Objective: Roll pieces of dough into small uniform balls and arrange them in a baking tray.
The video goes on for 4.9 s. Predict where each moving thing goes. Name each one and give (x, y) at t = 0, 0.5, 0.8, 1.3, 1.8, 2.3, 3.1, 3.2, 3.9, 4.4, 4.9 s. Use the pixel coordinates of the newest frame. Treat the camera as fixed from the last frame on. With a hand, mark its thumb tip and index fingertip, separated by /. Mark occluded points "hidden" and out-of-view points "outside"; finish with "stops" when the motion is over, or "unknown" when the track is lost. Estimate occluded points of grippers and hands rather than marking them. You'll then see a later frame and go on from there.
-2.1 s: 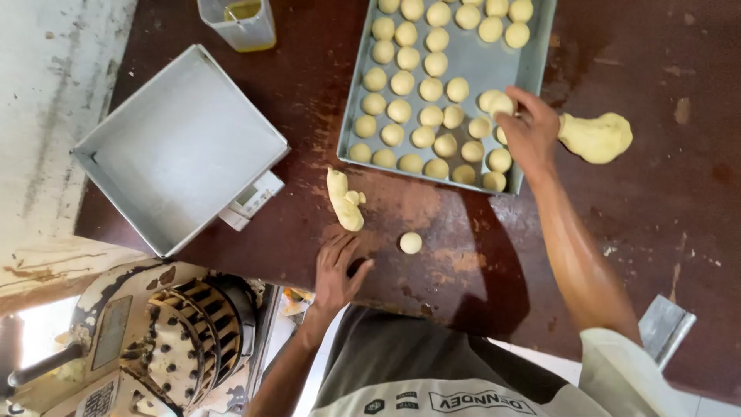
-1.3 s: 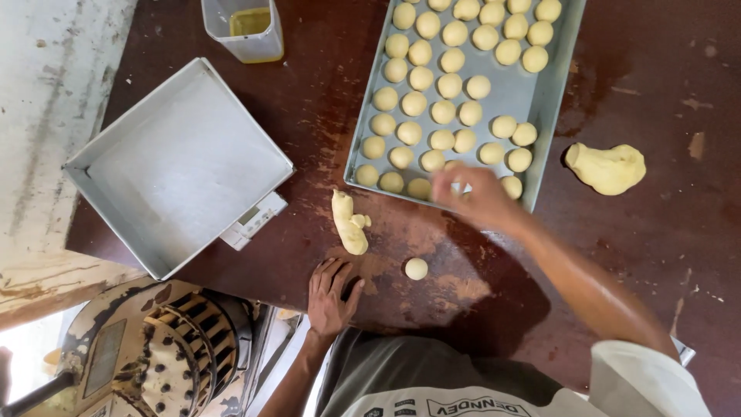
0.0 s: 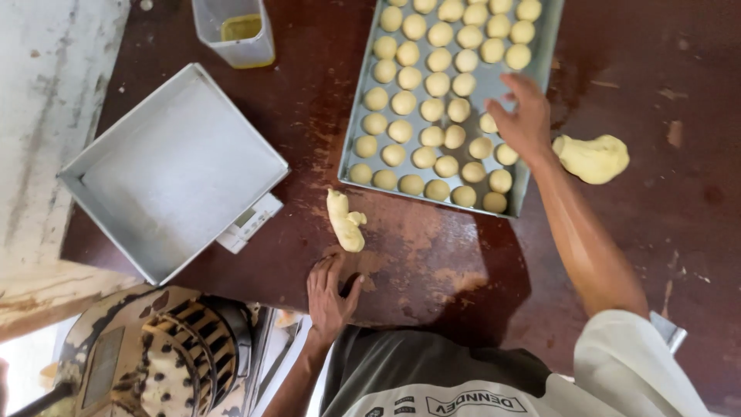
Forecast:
irregular strip of dough: (345, 221) (368, 210) (470, 303) (512, 307) (499, 309) (485, 297) (457, 264) (451, 283) (446, 277) (444, 282) (391, 246)
left hand: (361, 279)/(338, 255) (365, 212)/(359, 203) (444, 298)/(447, 273) (464, 297)/(479, 266) (452, 296)/(458, 277) (460, 309)/(468, 286) (454, 283)/(431, 227) (444, 326)/(418, 265) (408, 281)/(409, 261) (400, 278)/(404, 275) (395, 232)/(377, 225)
right hand: (490, 105)/(500, 77) (541, 260)/(550, 248) (444, 298)/(462, 266) (552, 303)/(570, 284) (486, 277)/(483, 283) (448, 295)/(454, 266) (440, 284)/(471, 235) (429, 317)/(462, 273) (456, 288)/(465, 262) (474, 283)/(471, 261) (484, 268)/(491, 250)

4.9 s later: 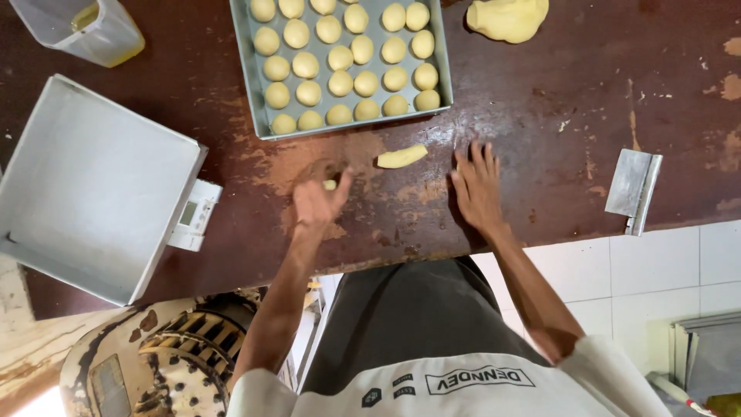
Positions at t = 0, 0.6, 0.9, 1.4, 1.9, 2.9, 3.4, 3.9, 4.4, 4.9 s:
irregular strip of dough: (330, 184) (304, 211) stops
round dough ball: hidden (490, 205) (492, 196) (479, 203) (473, 199) (473, 197) hidden hidden hidden (476, 177)
round dough ball: (402, 156) (432, 152) (379, 206) (401, 194) (407, 185) (386, 212) (375, 227) hidden hidden hidden
left hand: (349, 168)/(331, 168) (431, 171)/(443, 154) (395, 207)/(382, 202) (396, 203)/(407, 182) (405, 188)/(409, 181) (313, 220)/(276, 205) (379, 232)/(385, 219) (431, 237)/(436, 208) (405, 250)/(405, 239) (373, 228)/(374, 215)
right hand: (453, 173)/(457, 152) (488, 203)/(482, 195) (476, 200)/(483, 190) (465, 197)/(463, 191) (464, 196)/(461, 190) (463, 194)/(460, 190) (468, 201)/(464, 194) (439, 192)/(451, 168) (439, 198)/(444, 182) (463, 191)/(467, 181)

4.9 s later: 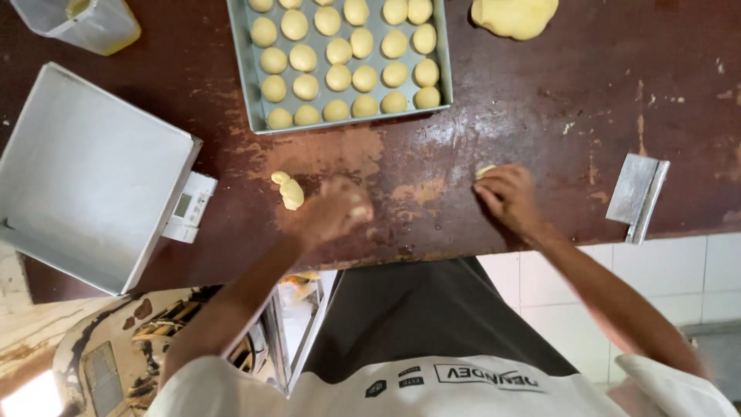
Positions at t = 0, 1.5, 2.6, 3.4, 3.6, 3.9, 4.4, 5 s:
round dough ball: (486, 173) (459, 218) hidden (500, 171) (499, 163) (497, 150) hidden hidden
round dough ball: hidden (431, 214) (399, 194) (373, 194) hidden hidden hidden hidden
left hand: (378, 217)/(379, 204) (435, 216)/(444, 212) (430, 205)/(431, 173) (390, 193)/(388, 179) (428, 211)/(433, 201) (415, 167)/(412, 158) (427, 169)/(430, 156) (436, 186)/(436, 159)
right hand: (472, 187)/(476, 177) (442, 210)/(444, 205) (500, 165)/(517, 159) (489, 160)/(500, 150) (434, 157)/(449, 140) (482, 134)/(493, 128) (475, 134)/(483, 127) (435, 124)/(444, 118)

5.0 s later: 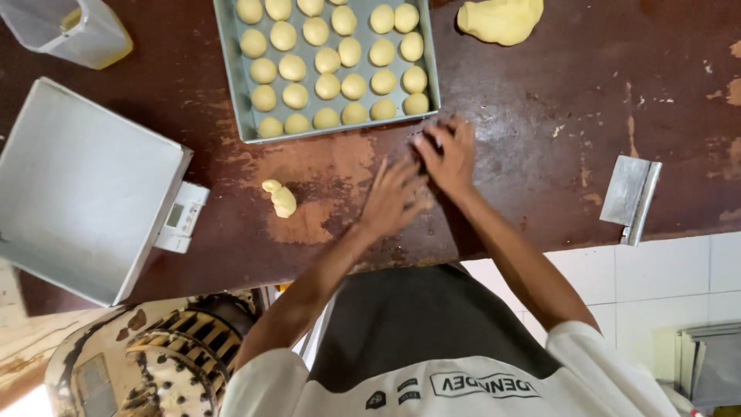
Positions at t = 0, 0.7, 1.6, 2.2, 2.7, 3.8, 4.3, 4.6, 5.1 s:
irregular strip of dough: (280, 198) (280, 198) (280, 198) (280, 198) (280, 198) (291, 205) (348, 204) (340, 194) (340, 194)
large lump of dough: (501, 19) (501, 19) (501, 19) (501, 19) (501, 19) (526, 29) (502, 174) (508, 176) (527, 144)
round dough ball: hidden (423, 32) (381, 9) stops
round dough ball: hidden (367, 190) (361, 197) outside outside outside hidden hidden hidden
left hand: (427, 200)/(425, 174) (381, 211)/(363, 176) (380, 211)/(361, 181) (294, 213)/(255, 201) (288, 210)/(263, 199) (295, 223)/(299, 204) (356, 211)/(351, 189) (352, 211)/(325, 177) (338, 213)/(319, 189)
right hand: (422, 141)/(431, 135) (417, 54)/(419, 18) (372, 190)/(353, 181) outside outside (489, 58)/(485, 37) (539, 215)/(540, 185) (525, 221)/(545, 190) (557, 147)/(554, 124)

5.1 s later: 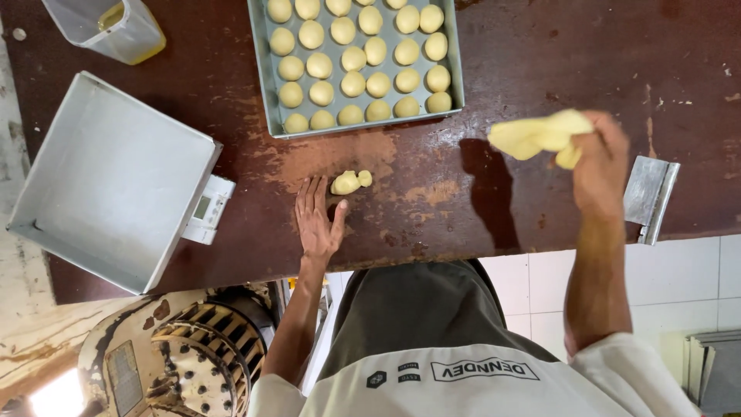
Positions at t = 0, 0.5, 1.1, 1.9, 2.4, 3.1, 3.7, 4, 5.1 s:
irregular strip of dough: (350, 182) (350, 182) (350, 182) (353, 181) (353, 182) (363, 165) (407, 144) (405, 138) (405, 138)
large lump of dough: (538, 136) (506, 126) (519, 110) (505, 113) stops
round dough ball: hidden hidden hidden (517, 211) (518, 157) (412, 136) (457, 187) (459, 190) (476, 199)
left hand: (346, 202)/(326, 178) (339, 201)/(318, 179) (338, 200)/(317, 178) (354, 183)/(350, 163) (356, 195)/(356, 181) (356, 154)/(361, 151) (412, 170)/(389, 124) (389, 162)/(391, 157) (364, 187)/(355, 155)
right hand: (570, 137)/(567, 114) (542, 167)/(551, 124) (581, 86)/(594, 58) (501, 227)/(512, 205) (526, 169)/(528, 145) (419, 156)/(415, 139) (451, 188)/(449, 169) (451, 189)/(450, 172) (464, 178)/(477, 146)

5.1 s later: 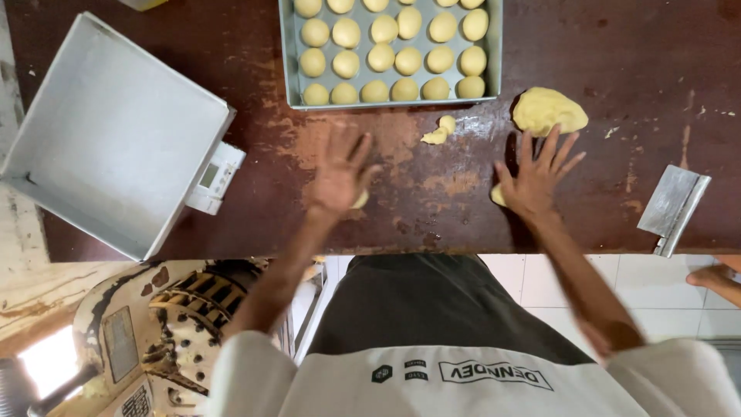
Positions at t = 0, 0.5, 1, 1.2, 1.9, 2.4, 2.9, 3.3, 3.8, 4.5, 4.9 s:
round dough ball: (501, 195) (463, 180) (496, 189) (508, 192) (494, 195) (483, 197) (515, 21) outside outside stops
round dough ball: (358, 198) (347, 198) (338, 197) (334, 197) (347, 206) (357, 212) (359, 175) (352, 172) (354, 177) (507, 92) outside
left hand: (386, 173)/(380, 138) (399, 199)/(399, 178) (373, 213)/(378, 199) (348, 198)/(345, 186) (377, 216)/(379, 208) (376, 229)/(376, 211) (375, 190)/(367, 164) (360, 179)/(358, 161) (359, 191)/(354, 157) (433, 191)/(414, 153) (339, 203)/(329, 198)
right hand: (490, 171)/(507, 138) (448, 181)/(457, 168) (437, 199)/(444, 193) (483, 187)/(492, 181) (456, 199)/(461, 191) (463, 208)/(465, 192) (503, 43)/(520, 10) outside outside (502, 117)/(505, 76) outside

